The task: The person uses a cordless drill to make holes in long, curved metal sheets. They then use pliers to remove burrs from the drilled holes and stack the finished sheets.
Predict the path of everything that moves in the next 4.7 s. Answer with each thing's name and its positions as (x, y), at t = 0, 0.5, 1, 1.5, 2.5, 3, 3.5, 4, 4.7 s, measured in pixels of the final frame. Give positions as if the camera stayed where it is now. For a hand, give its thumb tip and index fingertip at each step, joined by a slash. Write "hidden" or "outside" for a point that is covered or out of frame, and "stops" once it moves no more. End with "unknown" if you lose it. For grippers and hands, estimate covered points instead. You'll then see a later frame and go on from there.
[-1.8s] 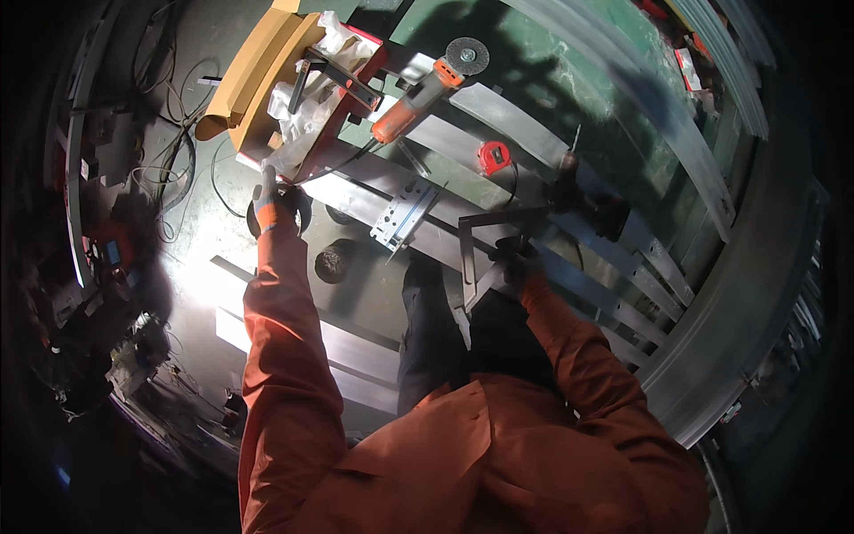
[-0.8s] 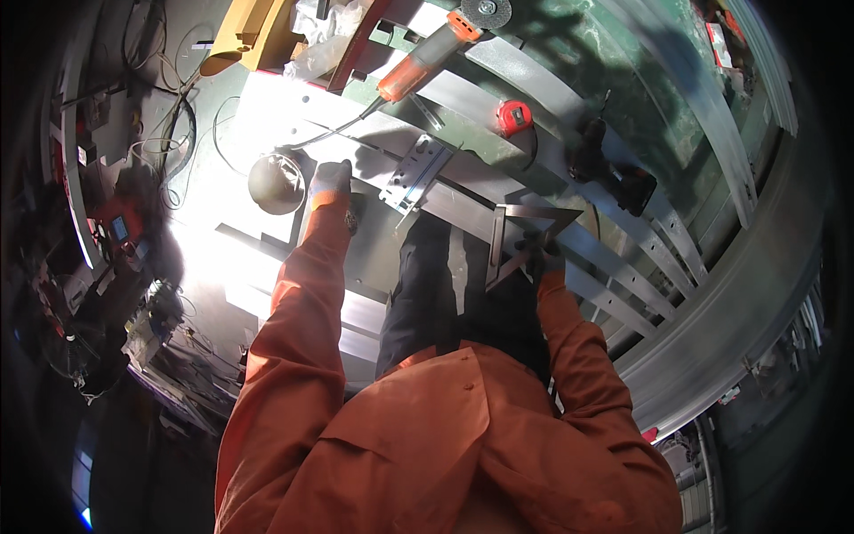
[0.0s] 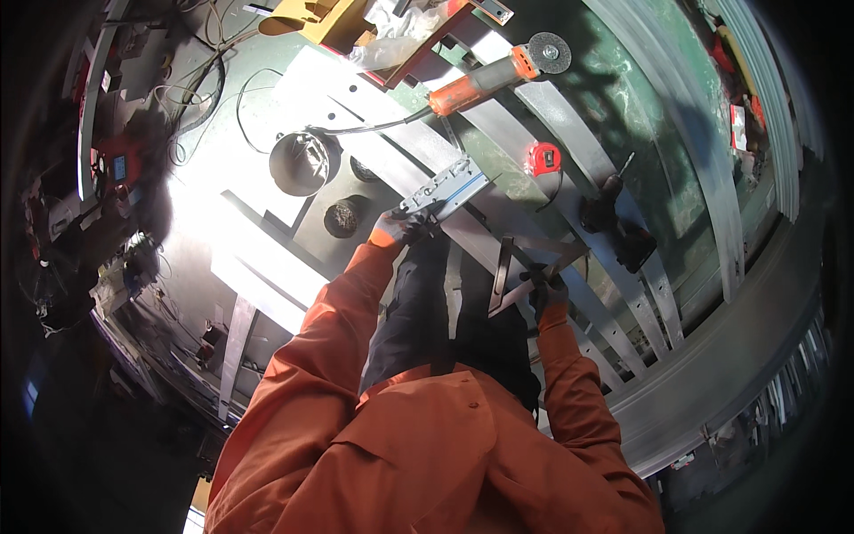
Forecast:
metal triangle square: (528, 267) (519, 266) (463, 293) (487, 302) (495, 339) (491, 341) (494, 357) (537, 287) (476, 350)
silver mortise lock body: (446, 191) (389, 197) (435, 302) (463, 313) (481, 353) (478, 353) hidden hidden hidden
short pencil: hidden hidden (463, 283) (478, 292) (481, 329) (480, 333) (479, 345) (479, 351) (479, 363)
left hand: (407, 211)/(424, 205) (400, 248)/(400, 233) (459, 334)/(461, 322) (500, 375)/(497, 371) (530, 398)/(528, 392) (531, 395)/(530, 389) (531, 393)/(530, 387) (506, 382)/(505, 376) (500, 371)/(488, 355)
right hand: (535, 272)/(533, 267) (522, 263)/(518, 261) (444, 305)/(461, 298) (471, 309)/(485, 300) (481, 341)/(485, 331) (480, 340)/(484, 333) (478, 357)/(485, 350) (529, 299)/(538, 285) (475, 374)/(481, 361)

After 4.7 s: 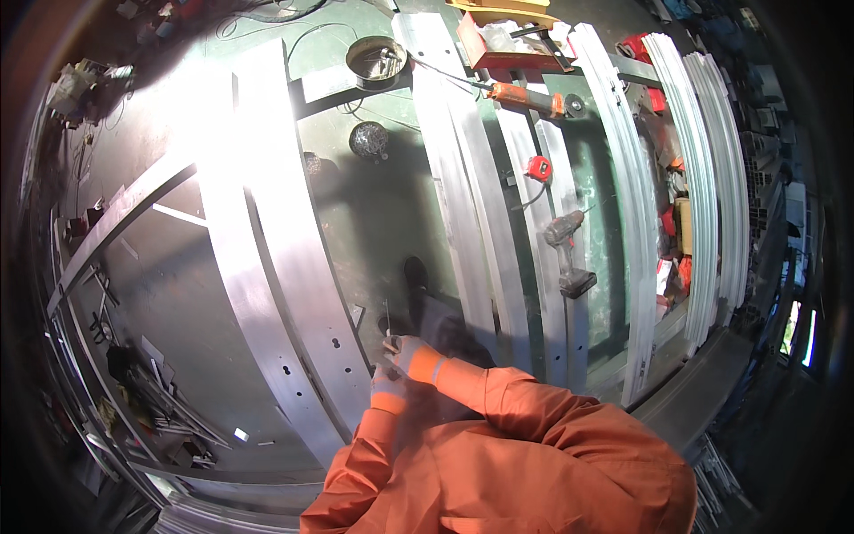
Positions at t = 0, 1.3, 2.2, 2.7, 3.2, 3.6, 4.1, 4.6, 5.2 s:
metal triangle square: (390, 334) (329, 350) (318, 324) (329, 328) (333, 328) (342, 341) (335, 386) (342, 410) (350, 412)
round metal tin: (376, 63) (398, 120) (553, 157) (554, 145) stops
narrow aluminium profile with holes: (456, 220) (456, 220) (456, 220) (456, 220) (456, 220) (456, 220) (451, 223) (421, 236) (397, 221)
narrow aluminium profile with holes: (491, 214) (491, 214) (491, 214) (491, 214) (491, 214) (491, 214) (491, 214) (491, 214) (497, 244)
short pencil: (390, 346) hidden hidden (525, 198) (538, 209) (469, 255) (470, 294) (450, 318) (495, 291)
left hand: (405, 372)/(394, 352) (342, 385)/(330, 363) (318, 364)/(315, 343) (326, 363)/(322, 337) (331, 367)/(324, 340) (343, 375)/(336, 352) (343, 424)/(335, 403) (349, 445)/(340, 424) (359, 442)/(350, 424)
right hand: (383, 355)/(391, 348) (426, 155)/(426, 167) (561, 184)/(554, 197) (509, 195)/(542, 198) (513, 210)/(536, 208) (456, 264)/(485, 248) (456, 308)/(489, 288) (434, 332)/(467, 308) (474, 300)/(496, 290)

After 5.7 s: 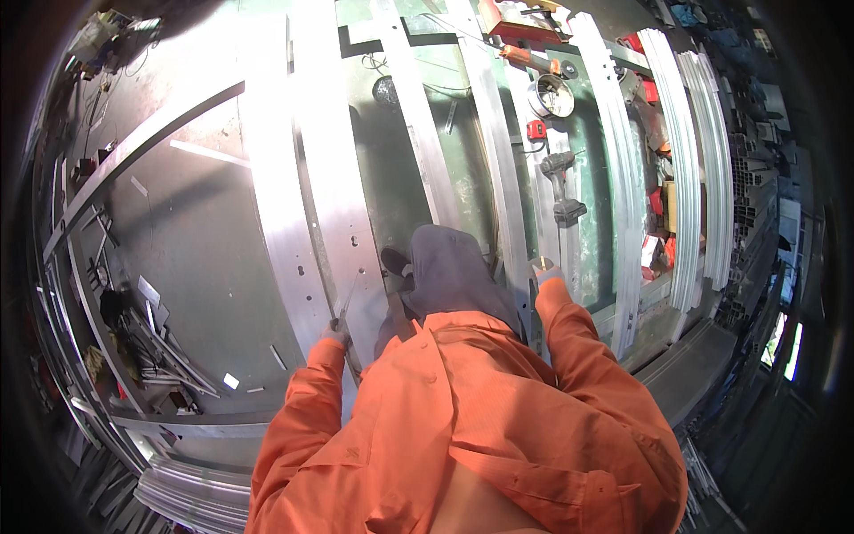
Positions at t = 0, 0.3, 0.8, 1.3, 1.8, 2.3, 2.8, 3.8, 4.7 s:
metal triangle square: (343, 310) (340, 301) (356, 298) (336, 255) (421, 160) (416, 201) (472, 274) (449, 332) (450, 259)
narrow aluminium profile with holes: (430, 160) (430, 160) (430, 160) (430, 160) (430, 160) (430, 160) (430, 160) (417, 225) (421, 214)
short pencil: (543, 264) (538, 249) (553, 234) (518, 200) (515, 165) (461, 149) (452, 157) (425, 166) (485, 240)
left hand: (347, 331)/(340, 318) (345, 324)/(339, 306) (358, 318)/(351, 302) (342, 276)/(332, 259) (415, 189)/(403, 168) (433, 228)/(407, 218) (493, 278)/(463, 283) (475, 352)/(456, 347) (456, 291)/(450, 284)
right hand: (528, 266)/(541, 271) (528, 255)/(545, 255) (538, 238)/(549, 237) (506, 202)/(514, 206) (504, 166)/(507, 166) (452, 159)/(458, 165) (443, 172)/(461, 173) (411, 185)/(417, 188) (476, 253)/(483, 247)

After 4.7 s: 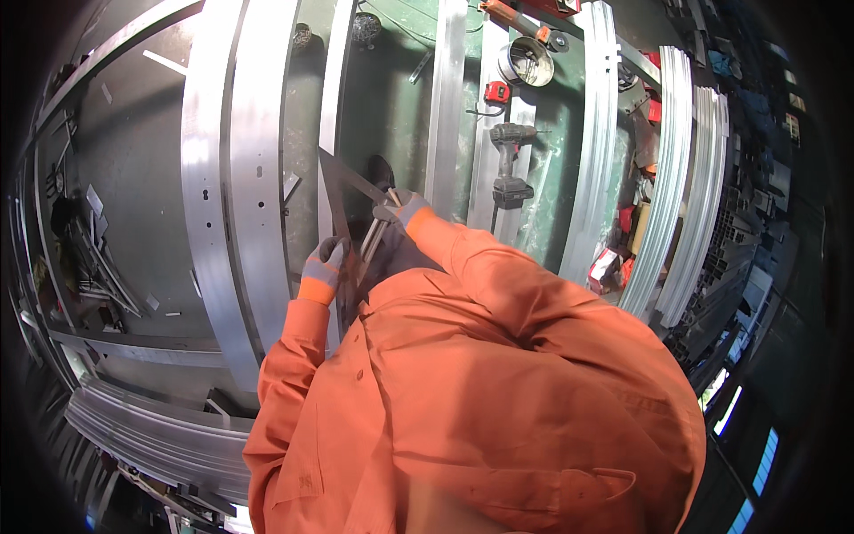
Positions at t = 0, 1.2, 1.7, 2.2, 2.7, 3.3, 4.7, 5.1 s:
metal triangle square: (352, 211) (443, 178) (437, 180) (455, 184) (531, 71) (525, 62) stops
narrow aluminium profile with holes: (328, 154) (322, 146) (311, 144) (291, 109) stops
narrow aluminium profile with holes: (444, 147) (444, 147) (444, 147) (444, 147) (444, 147) (434, 105) (383, 164) (383, 164)
short pencil: (395, 198) hidden (454, 172) (482, 197) (536, 97) (427, 167) hidden hidden
left hand: (344, 248)/(343, 238) (310, 255)/(312, 248) (316, 268)/(293, 259) (290, 246)/(282, 229) (314, 213)/(313, 202) (309, 244)/(306, 236) (268, 259)/(271, 248) (264, 199)/(269, 190)
right hand: (380, 210)/(392, 205) (453, 191)/(456, 192) (443, 185)/(449, 186) (473, 188)/(481, 191) (524, 92)/(529, 92) (410, 169)/(449, 164) (418, 319)/(426, 316) (375, 381)/(380, 382)

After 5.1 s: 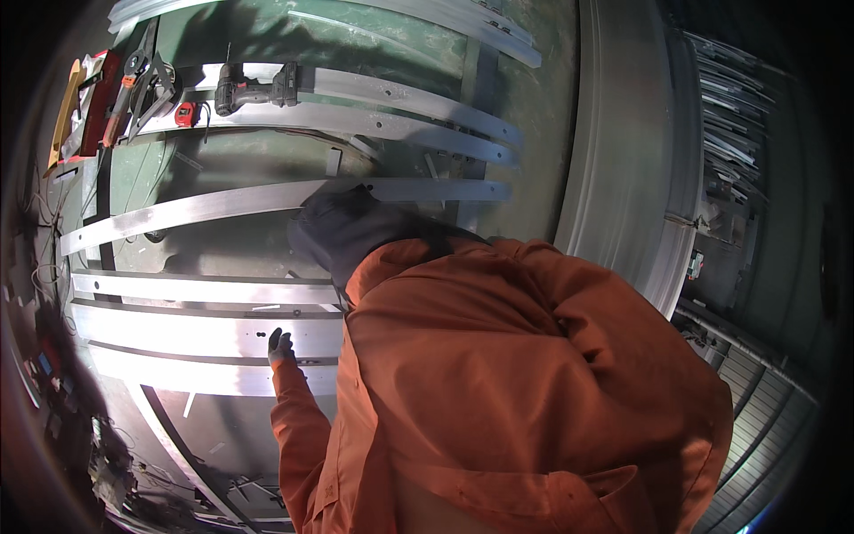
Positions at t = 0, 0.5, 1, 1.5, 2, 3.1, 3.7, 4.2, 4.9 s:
narrow aluminium profile with holes: (233, 290) (233, 290) (233, 290) (233, 290) (233, 290) (233, 290) (233, 290) (277, 250) (287, 245)
narrow aluminium profile with holes: (274, 196) (264, 196) (238, 201) (220, 230) (220, 230) (220, 230) (220, 230) (282, 235) (293, 232)
short pencil: hidden hidden hidden (324, 98) (293, 88) (290, 133) (284, 232) (203, 252) hidden
left hand: (284, 331)/(278, 324) (296, 331)/(290, 322) (302, 349)/(294, 342) (328, 335)/(322, 331) (248, 299)/(240, 296) (354, 278)/(353, 280) (391, 215)/(397, 210) (372, 270)/(377, 288) (365, 272)/(366, 298)
right hand: (480, 259)/(487, 250) (449, 219)/(457, 210) (412, 174)/(417, 162) (317, 110)/(320, 106) (291, 101)/(293, 101) (298, 144)/(296, 119) (303, 239)/(294, 227) (215, 257)/(218, 246) (213, 279)/(220, 258)

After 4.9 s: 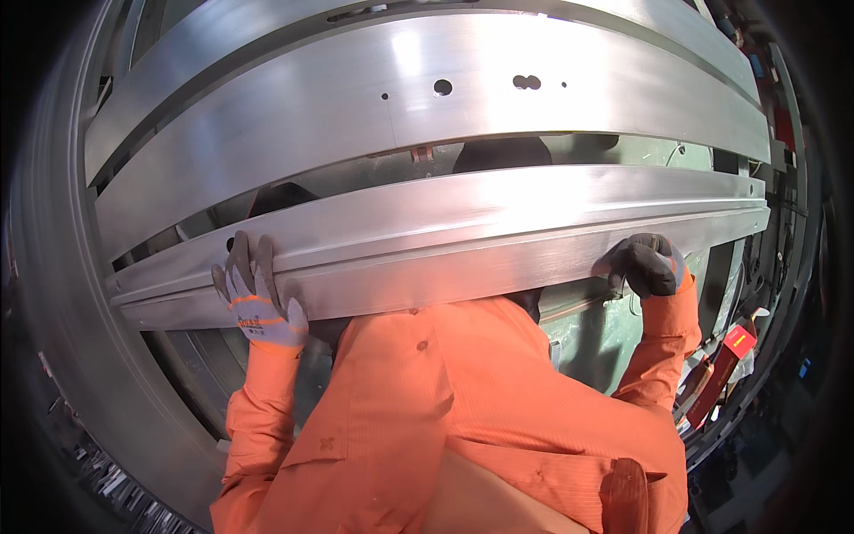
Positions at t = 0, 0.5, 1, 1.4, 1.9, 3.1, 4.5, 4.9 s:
narrow aluminium profile with holes: (447, 204) (461, 187) (426, 168) (541, 164) (510, 158) (418, 155) (445, 177) (432, 174)
narrow aluminium profile with holes: (454, 270) (464, 250) (418, 246) (453, 205) stops
short pencil: hidden hidden hidden (617, 224) (581, 218) hidden hidden hidden
left hand: (294, 290)/(265, 237) (294, 277)/(269, 233) (324, 267)/(280, 207) (284, 261)/(254, 208) (277, 251)/(273, 197) (128, 260)/(118, 264) (113, 259)/(112, 266) (111, 264)/(110, 272)
right hand: (639, 243)/(614, 272) (629, 247)/(614, 257) (629, 211)/(632, 193) (610, 216)/(620, 210) (592, 216)/(590, 204) (675, 187)/(675, 176) (658, 195)/(668, 182) (657, 188)/(668, 169)

